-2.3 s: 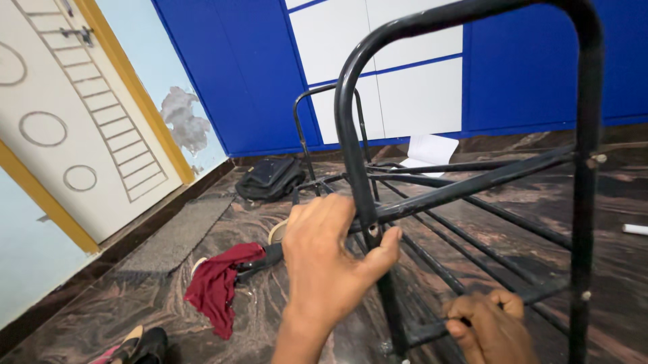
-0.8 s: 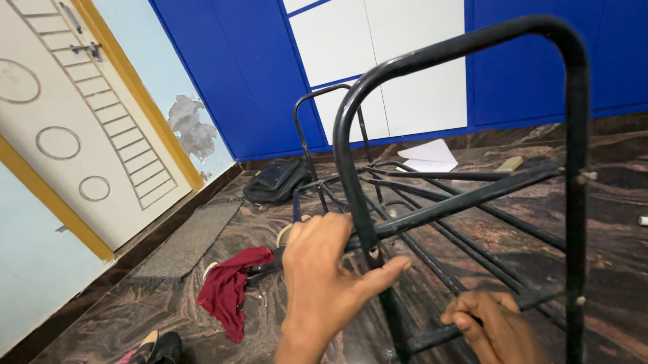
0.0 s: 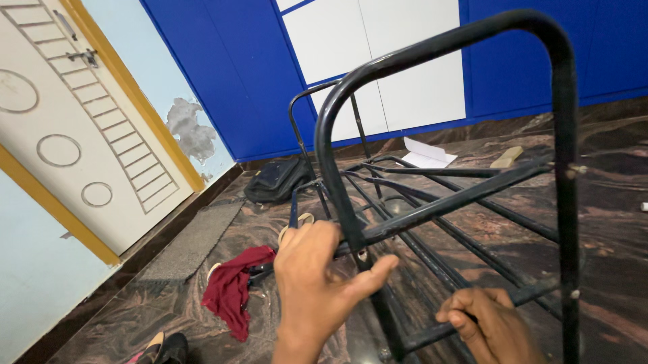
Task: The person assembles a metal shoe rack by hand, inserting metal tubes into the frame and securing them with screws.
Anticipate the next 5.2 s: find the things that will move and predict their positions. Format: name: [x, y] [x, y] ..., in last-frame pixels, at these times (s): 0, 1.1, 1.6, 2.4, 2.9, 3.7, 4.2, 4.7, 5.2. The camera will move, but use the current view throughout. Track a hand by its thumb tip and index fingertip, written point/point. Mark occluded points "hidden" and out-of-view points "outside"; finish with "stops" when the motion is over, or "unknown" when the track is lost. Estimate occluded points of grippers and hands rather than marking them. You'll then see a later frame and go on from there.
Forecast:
black metal shoe rack: [430, 214] [422, 220] [411, 221] [407, 226] [411, 228] stops
small silver screw: [361, 255] [365, 259] [356, 262] [355, 267] [358, 271] [367, 276] [358, 268] stops
left hand: [394, 261]/[344, 254] [383, 268]/[345, 250] [387, 275]/[342, 250] [377, 271]/[344, 252] [386, 276]/[347, 255] [382, 275]/[348, 254] stops
right hand: [454, 312]/[449, 310] [383, 282]/[383, 268] [364, 289]/[369, 275] [374, 304]/[365, 283] [373, 306]/[371, 270] [375, 323]/[368, 266] [377, 299]/[365, 272] [366, 286]/[368, 266] [368, 283]/[377, 272]

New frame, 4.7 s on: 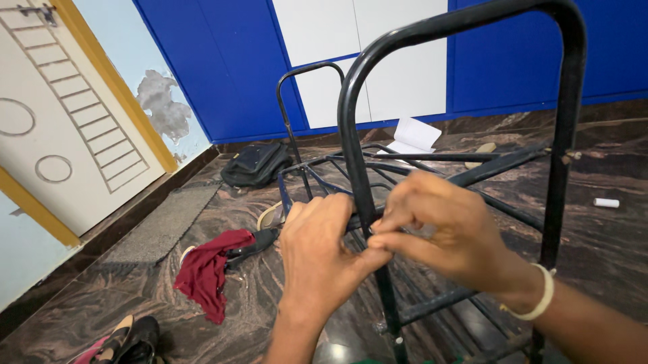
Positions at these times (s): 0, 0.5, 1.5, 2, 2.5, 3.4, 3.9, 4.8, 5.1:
black metal shoe rack: [423, 192] [425, 194] [428, 201] [425, 201] [426, 198] [424, 202] [421, 207] stops
small silver screw: [372, 231] [374, 231] [387, 231] [388, 223] [390, 221] [394, 228] [397, 228] [401, 232] [402, 234]
left hand: [391, 240]/[357, 221] [387, 240]/[358, 222] [367, 246]/[364, 212] [356, 263]/[343, 250] [403, 241]/[387, 206] [399, 247]/[389, 219] [404, 247]/[393, 220] [406, 251]/[395, 223] [403, 252]/[395, 226]
right hand: [377, 247]/[380, 229] [381, 244]/[388, 234] [389, 260]/[411, 218] [391, 237]/[382, 211] [397, 234]/[389, 212] [404, 243]/[406, 226] [401, 240]/[412, 226] [408, 250]/[406, 233] [399, 253]/[419, 223]

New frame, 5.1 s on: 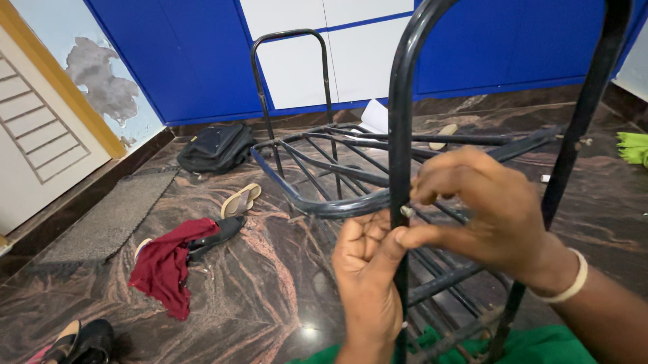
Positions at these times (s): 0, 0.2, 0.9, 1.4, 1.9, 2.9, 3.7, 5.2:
black metal shoe rack: [420, 187] [421, 189] [423, 184] [426, 185] [427, 182] [426, 183] [430, 180] [431, 177]
small silver screw: [406, 211] [405, 212] [410, 204] [412, 206] [411, 206] [410, 205] [410, 205] [378, 201]
left hand: [404, 231]/[394, 205] [406, 231]/[394, 203] [389, 234]/[375, 206] [393, 234]/[376, 202] [393, 235]/[376, 202] [395, 234]/[378, 201] [399, 236]/[381, 202] [376, 240]/[357, 207]
right hand: [403, 232]/[424, 199] [418, 234]/[416, 208] [402, 237]/[410, 204] [408, 240]/[401, 206] [406, 234]/[400, 209] [397, 238]/[409, 207] [402, 233]/[414, 208] [592, 139]/[532, 128]

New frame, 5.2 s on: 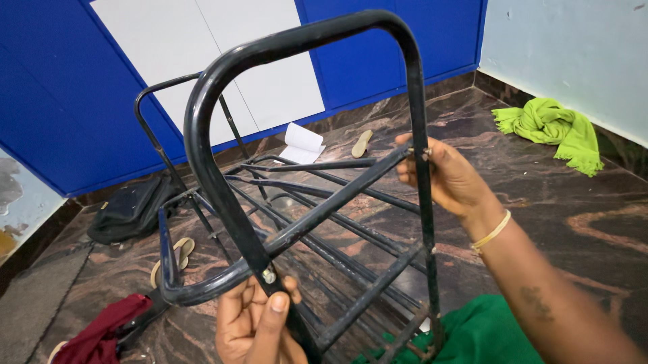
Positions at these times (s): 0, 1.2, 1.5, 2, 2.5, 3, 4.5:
black metal shoe rack: [319, 212] [293, 215] [294, 224] [292, 217] [304, 213] [310, 213] [304, 213]
small silver screw: [427, 153] [427, 153] [427, 153] [427, 153] [427, 153] [427, 153] [413, 155]
left hand: [278, 293]/[253, 263] [220, 321]/[129, 322] [206, 326]/[143, 286] [242, 264]/[189, 268] [232, 283]/[183, 264] [207, 270]/[194, 258] [207, 267]/[187, 260]
right hand: [438, 145]/[398, 141] [416, 140]/[383, 139] [424, 144]/[391, 145] [430, 145]/[400, 142] [438, 145]/[402, 143] [434, 147]/[426, 144] [411, 157]/[428, 147]

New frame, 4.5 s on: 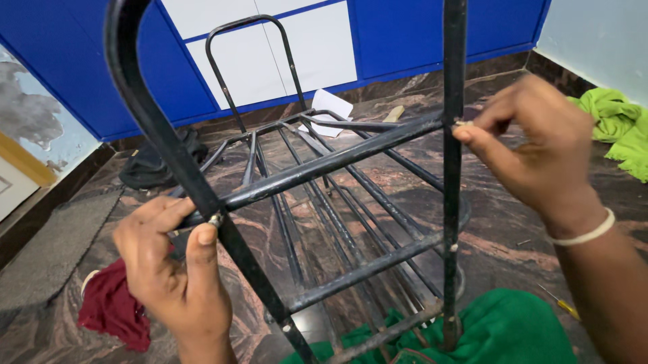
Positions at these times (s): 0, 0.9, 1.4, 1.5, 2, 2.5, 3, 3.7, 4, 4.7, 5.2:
black metal shoe rack: [324, 177] [325, 177] [314, 172] [315, 173] [321, 174] [319, 177] [312, 181] stops
left hand: [213, 221]/[195, 211] [209, 224]/[190, 213] [429, 191]/[411, 152] [451, 153]/[429, 104] [469, 155]/[436, 116] [466, 155]/[431, 128] [462, 154]/[428, 126] [460, 145]/[428, 125] [461, 147]/[424, 123] [462, 150]/[423, 128] [462, 152]/[424, 126]
right hand: [455, 129]/[478, 119] [489, 114]/[447, 91] [475, 117]/[443, 92] [475, 116]/[444, 91] [476, 126]/[457, 97] [466, 139]/[476, 123] [480, 138]/[468, 122] [463, 123]/[495, 119] [460, 129]/[490, 123] [469, 138]/[487, 125] [494, 133]/[491, 121]

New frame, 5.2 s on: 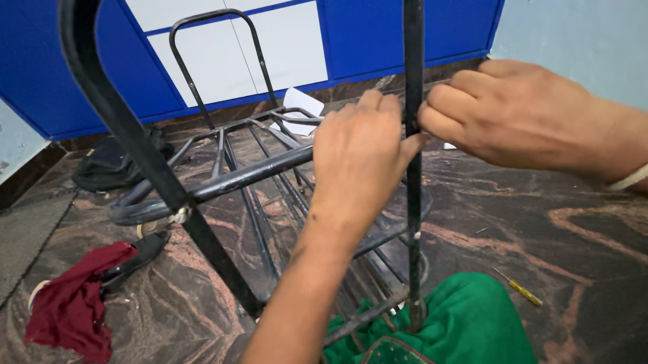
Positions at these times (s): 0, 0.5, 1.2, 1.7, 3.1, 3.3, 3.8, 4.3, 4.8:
black metal shoe rack: [292, 167] [293, 164] [294, 166] [300, 165] [295, 169] [296, 168] [292, 162] [306, 152] [320, 152]
left hand: [426, 140]/[394, 117] [423, 140]/[393, 119] [429, 139]/[394, 116] [429, 142]/[393, 109] [418, 147]/[394, 121] [423, 149]/[397, 116] [422, 144]/[397, 115] [416, 169]/[396, 122] [232, 210]/[193, 203]
right hand: [451, 124]/[448, 114] [427, 127]/[458, 123] [429, 114]/[445, 135] [429, 114]/[406, 120] [420, 125]/[441, 124] [427, 118]/[449, 122] [418, 115]/[444, 118] outside/[427, 35] [435, 16]/[421, 48]

